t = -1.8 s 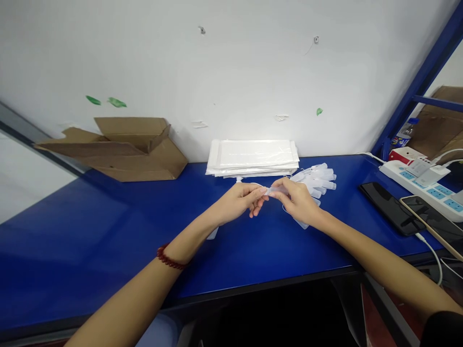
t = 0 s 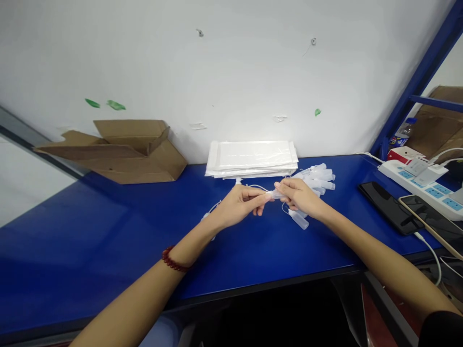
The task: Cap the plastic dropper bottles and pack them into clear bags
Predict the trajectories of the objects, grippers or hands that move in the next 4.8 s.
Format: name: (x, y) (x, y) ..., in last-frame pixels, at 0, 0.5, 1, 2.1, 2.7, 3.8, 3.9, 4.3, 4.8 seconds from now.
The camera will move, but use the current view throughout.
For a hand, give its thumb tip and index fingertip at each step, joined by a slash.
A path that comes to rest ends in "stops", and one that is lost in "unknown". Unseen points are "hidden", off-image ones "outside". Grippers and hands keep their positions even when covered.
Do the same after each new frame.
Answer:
translucent dropper bottle: (277, 194) (277, 194) (276, 194) (287, 195) (284, 193) (284, 193) (284, 193) (284, 193) hidden
translucent dropper bottle: (212, 232) (212, 232) (212, 232) (212, 232) (209, 228) (290, 181) (293, 181) (293, 185) (280, 195)
white dropper cap: (268, 195) (268, 194) (268, 192) (280, 196) (277, 195) (277, 195) (277, 195) hidden hidden
white dropper cap: hidden hidden hidden (237, 183) (235, 185) (266, 190) (270, 195) (274, 198) (274, 195)
left hand: (274, 195)/(263, 212) (271, 198)/(266, 206) (272, 194)/(262, 211) (238, 185)/(242, 182) (231, 187)/(237, 186) (271, 196)/(268, 191) (276, 198)/(274, 194) (279, 202)/(281, 192) (280, 198)/(283, 192)
right hand: (273, 182)/(284, 193) (271, 187)/(281, 196) (273, 184)/(281, 194) (280, 186)/(286, 186) (195, 252)/(212, 215) (294, 194)/(287, 174) (294, 192)/(289, 171) (291, 181)/(289, 181) (284, 194)/(281, 192)

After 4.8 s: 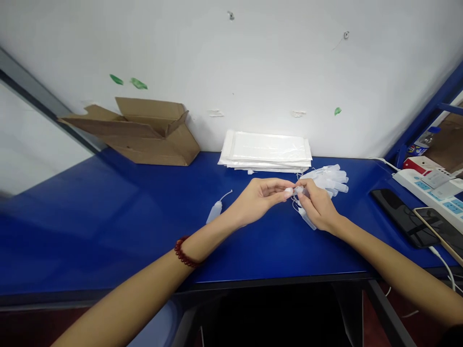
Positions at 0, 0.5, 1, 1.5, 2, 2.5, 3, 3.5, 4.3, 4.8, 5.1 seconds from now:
translucent dropper bottle: (301, 192) (298, 201) (296, 199) (298, 200) (298, 198) (297, 197) (294, 198) (297, 197) (299, 198) (299, 199) (300, 193)
white dropper cap: (289, 192) (294, 197) (291, 199) (294, 196) (293, 194) (295, 191) (292, 193) (293, 195) (295, 202) (297, 202) (295, 195)
left hand: (295, 195)/(297, 190) (297, 197)/(289, 201) (290, 200)/(293, 204) (299, 201)/(285, 211) (297, 192)/(289, 203) (295, 193)/(288, 206) (295, 195)/(286, 208) (296, 199)/(289, 213) (300, 199)/(289, 210) (301, 205)/(298, 211) (301, 200)/(291, 214)
right hand: (298, 192)/(294, 190) (293, 203)/(285, 195) (290, 204)/(287, 190) (292, 202)/(295, 198) (292, 200)/(292, 194) (292, 196)/(290, 198) (290, 204)/(286, 196) (292, 190)/(293, 196) (295, 190)/(296, 194) stops

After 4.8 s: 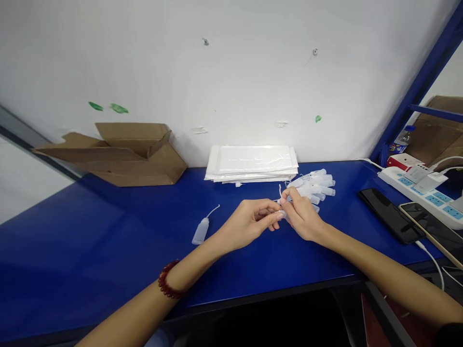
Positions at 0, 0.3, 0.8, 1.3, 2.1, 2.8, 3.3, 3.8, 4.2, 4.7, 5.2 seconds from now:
translucent dropper bottle: (287, 208) (287, 201) (282, 199) (281, 200) (285, 204) (290, 193) (293, 189) stops
translucent dropper bottle: (201, 230) (201, 230) (201, 230) (201, 230) (201, 230) (201, 230) (201, 230) (201, 230) (201, 230) (201, 233) (218, 221)
white dropper cap: (282, 212) (280, 205) (274, 202) (274, 203) (277, 208) (281, 191) (285, 189) stops
white dropper cap: (238, 184) (238, 184) (238, 184) (238, 184) (238, 184) hidden hidden (238, 190) (232, 177) (228, 168) (225, 168)
left hand: (286, 215)/(284, 220) (286, 209)/(279, 224) (278, 206)/(273, 221) (277, 196)/(276, 215) (282, 214)/(272, 218) (232, 190)/(243, 187) (235, 190)/(241, 191) (237, 192)/(242, 189) (237, 177)/(243, 173) (233, 168)/(237, 163) (235, 170)/(237, 162)
right hand: (281, 199)/(283, 203) (280, 198)/(282, 201) (283, 192)/(288, 204) (286, 193)/(282, 199) (281, 189)/(287, 204) (285, 195)/(285, 191) (289, 188)/(285, 188) (290, 188)/(287, 188) (247, 229)/(253, 229) (175, 260)/(200, 217) (205, 238)/(218, 211)

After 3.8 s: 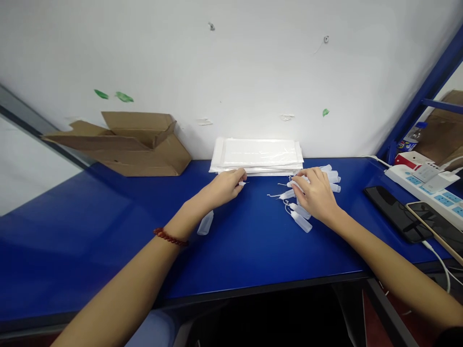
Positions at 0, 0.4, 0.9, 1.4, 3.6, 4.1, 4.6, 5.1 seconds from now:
translucent dropper bottle: (205, 223) (205, 223) (205, 224) (222, 213) (276, 193) (277, 196) (277, 200) (281, 196)
white dropper cap: (242, 183) (236, 170) (230, 160) (228, 160) hidden (267, 183) (271, 192) (273, 193)
left hand: (241, 185)/(246, 182) (242, 170)/(248, 166) (238, 161)/(241, 156) (240, 162)/(242, 154) (270, 185)/(270, 183) (274, 187)/(271, 179) (278, 194)/(279, 190) (277, 193)/(278, 194)
right hand: (294, 183)/(291, 182) (251, 222)/(257, 222) (180, 249)/(204, 209) (209, 229)/(222, 204) (253, 178)/(258, 192) (265, 194)/(280, 202) (273, 201)/(273, 203) (280, 202)/(272, 190)

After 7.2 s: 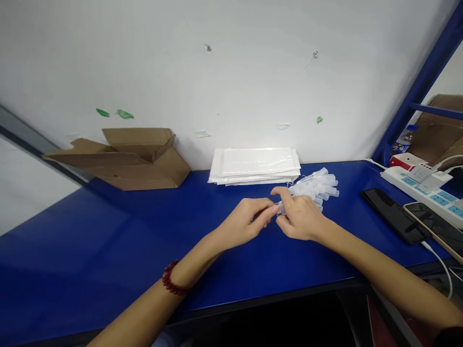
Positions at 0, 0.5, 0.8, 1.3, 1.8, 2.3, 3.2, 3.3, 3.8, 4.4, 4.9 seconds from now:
translucent dropper bottle: (282, 208) (280, 209) (285, 209) (281, 209) (284, 206) (280, 210) (300, 179) (307, 172) (315, 177) (318, 173) hidden
white dropper cap: (278, 208) (277, 210) (280, 211) (278, 210) (279, 208) (277, 211) (293, 177) (301, 171) hidden hidden hidden
left hand: (278, 209)/(272, 225) (280, 203)/(266, 228) (282, 212)/(278, 222) (284, 205)/(273, 223) (282, 210)/(277, 225) (284, 205)/(269, 226) (274, 192)/(270, 208) (272, 191)/(268, 206) (274, 197)/(269, 210) (273, 199)/(266, 212) (272, 172)/(271, 170)
right hand: (279, 215)/(270, 194) (280, 216)/(271, 196) (279, 220)/(272, 209) (280, 215)/(273, 198) (282, 220)/(269, 207) (278, 216)/(269, 196) (298, 184)/(293, 175) (305, 176)/(301, 169) (313, 175)/(305, 173) (283, 218)/(279, 222) (282, 216)/(280, 220)

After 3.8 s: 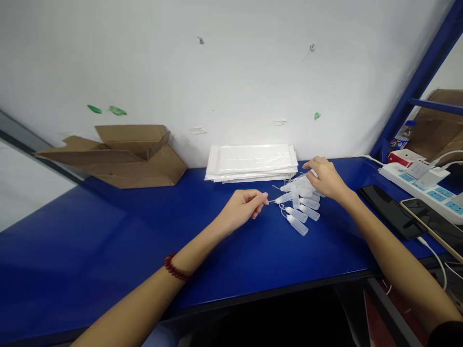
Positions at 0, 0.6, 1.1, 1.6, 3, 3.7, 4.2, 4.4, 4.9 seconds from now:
white bubble mailer bag: (252, 158) (252, 158) (252, 158) (252, 155) (247, 154) (221, 150) (265, 162) (267, 166) (263, 164)
left hand: (270, 193)/(266, 207) (270, 196)/(263, 208) (269, 169)/(268, 167) (267, 167)/(264, 164) (284, 161)/(276, 157) (250, 160)/(259, 154) (248, 166)/(252, 165) (226, 163)/(231, 166) (237, 170)/(239, 167)
right hand: (310, 172)/(302, 170) (279, 214)/(276, 218) (279, 213)/(276, 217) (282, 208)/(278, 212) (286, 200)/(284, 204) (292, 193)/(287, 197) (306, 172)/(291, 166) (315, 168)/(293, 161) (289, 194)/(288, 154)

